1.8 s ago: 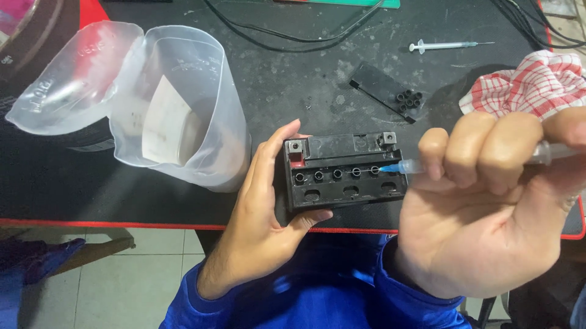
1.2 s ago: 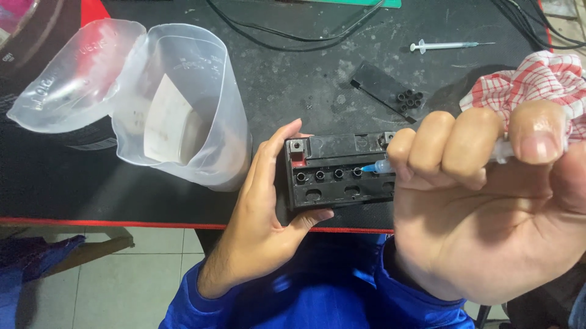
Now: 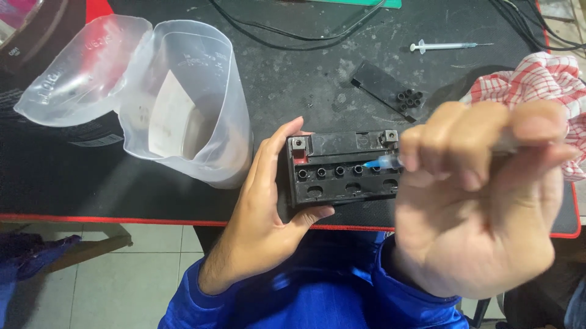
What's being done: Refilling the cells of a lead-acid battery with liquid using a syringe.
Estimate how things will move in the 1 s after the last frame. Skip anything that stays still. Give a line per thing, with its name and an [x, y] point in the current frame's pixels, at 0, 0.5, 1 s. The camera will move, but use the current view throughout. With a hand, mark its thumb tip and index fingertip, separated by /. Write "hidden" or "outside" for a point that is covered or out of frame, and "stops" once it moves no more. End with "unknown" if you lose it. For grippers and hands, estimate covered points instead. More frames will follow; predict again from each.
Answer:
large syringe with blue needle hub: [444, 154] [428, 153] [450, 154]
right hand: [558, 152]/[522, 133] [504, 155]/[496, 156] [568, 167]/[520, 154]

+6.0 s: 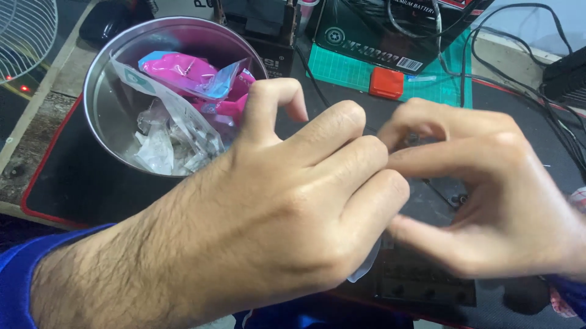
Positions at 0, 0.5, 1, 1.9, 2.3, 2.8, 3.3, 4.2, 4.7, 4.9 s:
left hand: [304, 34]/[297, 59] [364, 164]/[345, 200] [391, 176]/[372, 210] [345, 156]/[340, 202] [356, 169]/[343, 212] [355, 171]/[343, 226] [355, 168]/[345, 222] [357, 166]/[362, 214] [346, 165]/[366, 193] [355, 183]/[369, 193]
right hand: [373, 202]/[380, 199] [357, 192]/[365, 208] [375, 199]/[374, 196] [364, 198]/[375, 208] [373, 197]/[371, 208] [380, 211]/[373, 207] [378, 210]/[376, 202] [383, 201]/[400, 214] [365, 204]/[374, 208] [355, 203]/[363, 205]

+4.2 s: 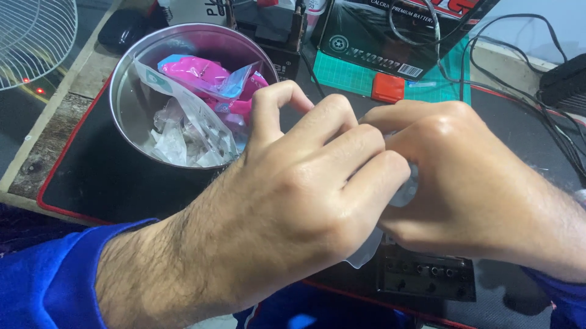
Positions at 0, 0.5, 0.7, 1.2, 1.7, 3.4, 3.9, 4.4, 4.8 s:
large syringe with blue needle hub: hidden hidden [368, 177] [366, 186] [366, 185] hidden [439, 142] [553, 204] [562, 229]
left hand: [358, 146]/[363, 188] [348, 143]/[366, 169] [356, 164]/[369, 170] [344, 170]/[361, 187] [346, 170]/[358, 184] [330, 308]/[285, 262] outside/[363, 320] [371, 294]/[369, 285] [379, 290]/[369, 284]
right hand: [382, 185]/[398, 196] [366, 187]/[374, 191] [356, 186]/[364, 188] [358, 199]/[385, 205] [351, 197]/[383, 197] unknown

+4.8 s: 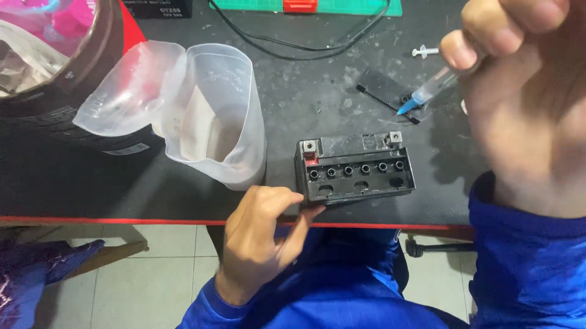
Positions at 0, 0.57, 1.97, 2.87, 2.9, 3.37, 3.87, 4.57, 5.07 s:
large syringe with blue needle hub: [472, 59] [428, 132] [407, 134] [412, 138] [414, 135] [467, 146] [462, 147] [460, 140] [454, 137]
left hand: [313, 204]/[296, 198] [298, 201]/[287, 199] [343, 205]/[291, 138] [334, 201]/[291, 138] stops
right hand: outside/[568, 20] [523, 103]/[515, 126] [463, 122]/[465, 140] unknown

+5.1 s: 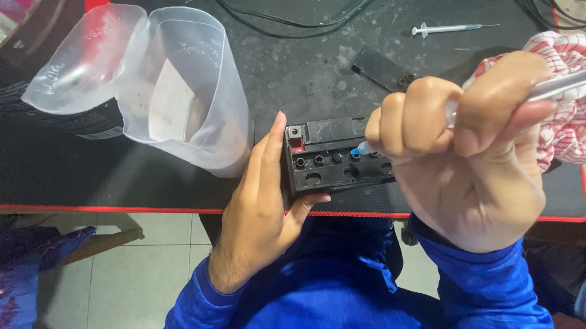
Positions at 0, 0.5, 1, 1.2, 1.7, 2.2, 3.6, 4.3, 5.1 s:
large syringe with blue needle hub: [453, 116] [464, 116] [514, 115] [510, 107] [513, 114] [500, 121] [401, 141] [391, 127] [414, 125]
right hand: [526, 108]/[473, 136] [573, 95]/[505, 134] outside/[561, 142] unknown

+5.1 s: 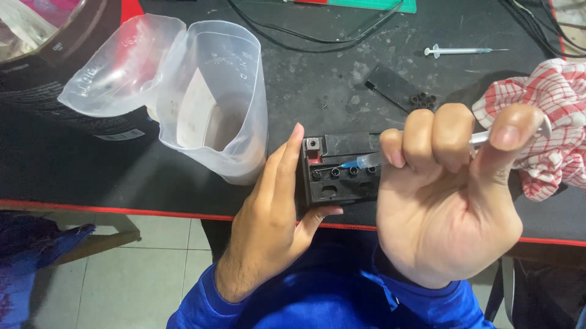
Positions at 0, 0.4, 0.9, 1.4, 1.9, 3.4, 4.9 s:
large syringe with blue needle hub: [440, 146] [449, 144] [439, 145] [440, 141] [439, 148] [484, 161] [458, 164]
right hand: [494, 138]/[497, 152] [511, 132]/[520, 130] [488, 136]/[486, 147] [521, 130]/[485, 141] [513, 140]/[471, 152] [560, 159]/[526, 185] [539, 167]/[521, 196]

